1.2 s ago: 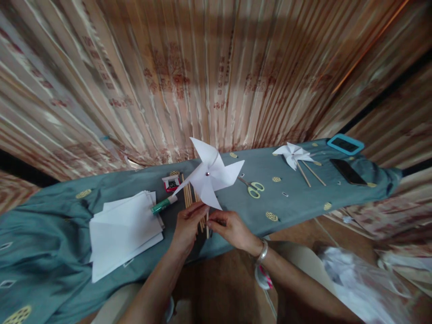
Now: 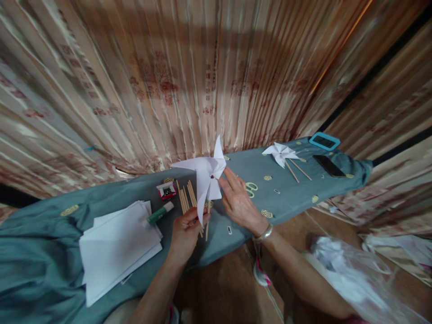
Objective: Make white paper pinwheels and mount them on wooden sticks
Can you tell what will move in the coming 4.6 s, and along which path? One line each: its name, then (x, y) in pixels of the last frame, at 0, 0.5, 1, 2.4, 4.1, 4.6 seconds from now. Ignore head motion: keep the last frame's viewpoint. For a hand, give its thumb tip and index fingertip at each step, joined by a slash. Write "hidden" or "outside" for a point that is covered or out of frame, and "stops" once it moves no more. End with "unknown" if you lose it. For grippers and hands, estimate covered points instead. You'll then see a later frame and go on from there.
white paper pinwheel on a stick: (209, 177) (207, 173) (222, 178) (215, 176) (217, 178) (223, 180)
right hand: (227, 197)/(215, 178) (237, 201)/(222, 201) (242, 184)/(231, 173) unknown

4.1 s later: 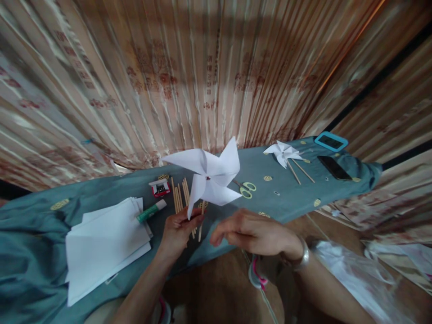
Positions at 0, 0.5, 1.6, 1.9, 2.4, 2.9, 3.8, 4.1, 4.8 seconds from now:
white paper pinwheel on a stick: (208, 178) (216, 180) (205, 177) (215, 174) (274, 150) (275, 150) (271, 153) stops
left hand: (204, 216)/(204, 215) (202, 217)/(201, 214) (211, 219)/(210, 216) (216, 219)/(211, 211) (214, 221)/(212, 214) (216, 220)/(212, 214) (170, 198)/(167, 191) (159, 203)/(158, 197) (139, 249)/(133, 234)
right hand: (226, 236)/(213, 247) (251, 191)/(240, 192) (213, 235)/(211, 234) (214, 234)/(216, 241) (273, 183)/(278, 190) (282, 177)/(285, 182) (262, 183)/(261, 186) (196, 207)/(198, 209) (195, 209)/(196, 211)

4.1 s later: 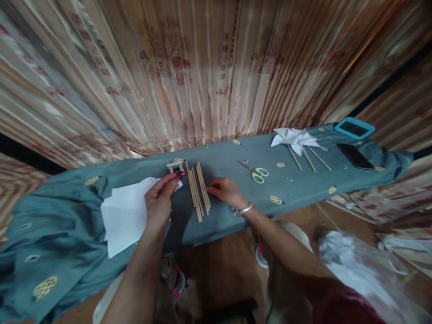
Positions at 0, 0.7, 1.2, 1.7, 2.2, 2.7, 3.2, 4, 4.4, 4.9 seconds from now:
green and white glue stick: (169, 189) (169, 189) (169, 189) (174, 193) (178, 186) stops
square white paper sheet: (128, 214) (128, 214) (128, 214) (127, 213) (134, 218) (130, 218) (131, 219) (217, 206) (251, 185) (235, 198)
bunch of wooden sticks: (198, 191) (198, 191) (198, 191) (198, 191) (198, 191) (198, 191) (198, 191) (198, 191) (199, 181) (191, 182)
left hand: (177, 180)/(175, 175) (159, 220)/(153, 208) (158, 222)/(153, 210) (156, 221)/(154, 215) (140, 216)/(145, 214) (147, 219)/(149, 219) (143, 219)/(148, 217) (220, 218)/(224, 218) (218, 203)/(220, 195) (198, 200)/(199, 201)
right hand: (209, 188)/(210, 190) (207, 189)/(208, 192) (193, 190)/(188, 185) (180, 188)/(173, 187) (166, 209)/(156, 204) (155, 215)/(154, 216) (154, 212)/(154, 216) (237, 208)/(224, 197) (270, 194)/(257, 188) (254, 209)/(238, 204)

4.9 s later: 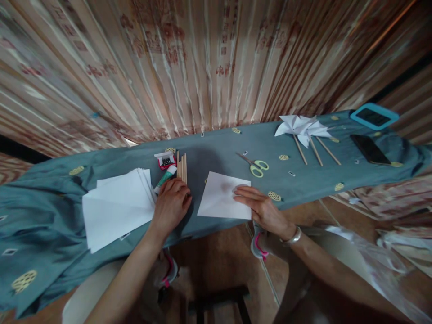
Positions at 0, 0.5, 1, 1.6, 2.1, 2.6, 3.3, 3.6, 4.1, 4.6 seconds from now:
square white paper sheet: (225, 196) (229, 197) (225, 189) (216, 189) (213, 189) (213, 189) (213, 188) (212, 188) (214, 189) (220, 189)
bunch of wooden sticks: (180, 176) (178, 186) stops
left hand: (188, 195)/(190, 196) (215, 213)/(222, 203) (217, 213)/(221, 199) (228, 221)/(231, 202) (232, 228)/(227, 201) (231, 228)/(226, 201) (231, 228)/(226, 201) stops
right hand: (248, 206)/(231, 201) (251, 215)/(237, 203) (238, 193)/(233, 184) (225, 181)/(221, 174) (222, 182)/(216, 177) (222, 183)/(215, 179) (221, 183)/(214, 179) (221, 183)/(214, 178) (225, 196)/(224, 179) (244, 185)/(246, 169)

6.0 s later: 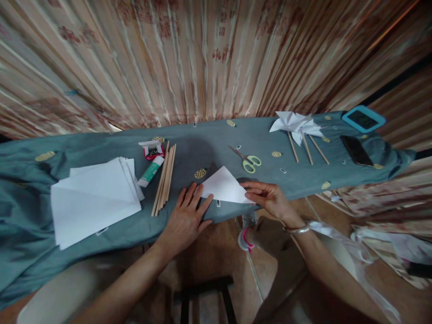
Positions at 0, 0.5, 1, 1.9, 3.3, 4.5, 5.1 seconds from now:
square white paper sheet: (223, 187) (227, 182) (221, 187) (206, 187) (201, 188) (200, 187) (198, 184)
left hand: (211, 219)/(214, 197) (213, 221)/(215, 196) (212, 222)/(216, 201) (214, 226)/(216, 202) (211, 223)/(209, 199) (210, 220)/(204, 194) (211, 220)/(204, 194)
right hand: (244, 196)/(240, 186) (248, 195)/(244, 191) (240, 200)/(233, 196) (204, 183)/(200, 185) (198, 180)/(194, 179) (197, 181)/(193, 180) (201, 185)/(197, 171)

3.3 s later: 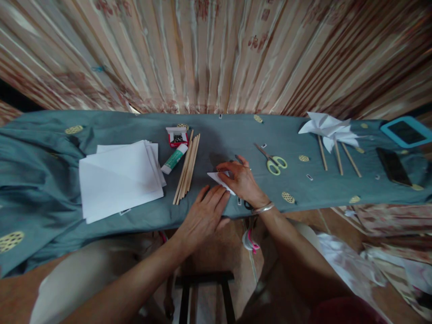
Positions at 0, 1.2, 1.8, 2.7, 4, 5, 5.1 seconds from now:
square white paper sheet: (223, 182) (221, 181) (220, 177) (229, 179) (233, 180) stops
left hand: (230, 219)/(230, 194) (228, 216)/(224, 189) stops
right hand: (220, 173)/(215, 172) (219, 175)/(214, 172) (223, 179)/(219, 164) (229, 188)/(244, 161) (245, 173)/(262, 154) (232, 189)/(253, 160) (232, 188)/(253, 160)

